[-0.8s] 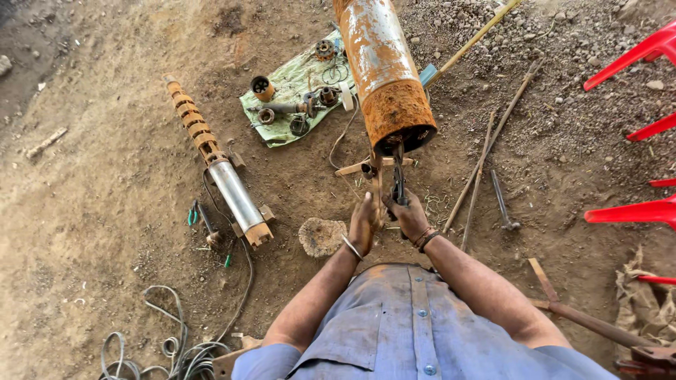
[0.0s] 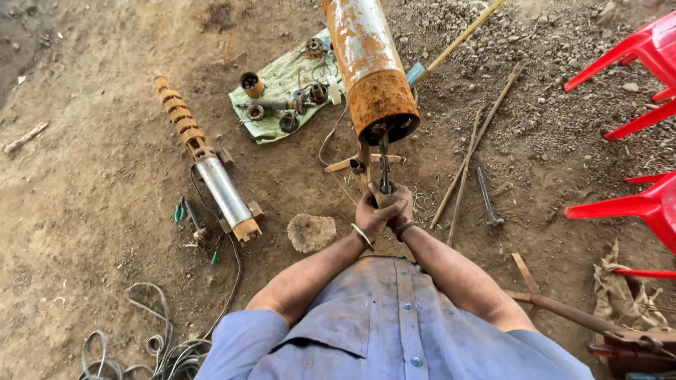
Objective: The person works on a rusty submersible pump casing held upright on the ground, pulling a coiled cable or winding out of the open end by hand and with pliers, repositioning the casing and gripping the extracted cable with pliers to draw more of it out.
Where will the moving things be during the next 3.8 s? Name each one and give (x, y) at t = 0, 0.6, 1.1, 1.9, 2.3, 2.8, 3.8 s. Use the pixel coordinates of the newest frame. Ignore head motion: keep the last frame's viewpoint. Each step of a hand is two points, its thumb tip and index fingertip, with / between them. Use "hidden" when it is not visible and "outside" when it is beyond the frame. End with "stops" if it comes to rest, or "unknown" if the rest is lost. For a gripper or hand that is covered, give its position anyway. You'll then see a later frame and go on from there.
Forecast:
left hand: (401, 205)/(390, 188) (367, 182)/(393, 184) (365, 180)/(391, 185) (363, 179)/(388, 183) (356, 182)/(377, 179) (367, 185)/(383, 187) (387, 221)/(369, 185)
right hand: (369, 183)/(379, 192) (377, 199)/(378, 206) (379, 210)/(379, 213) (371, 193)/(374, 201) (369, 187)/(371, 188) (372, 193)/(373, 202) (357, 196)/(364, 192)

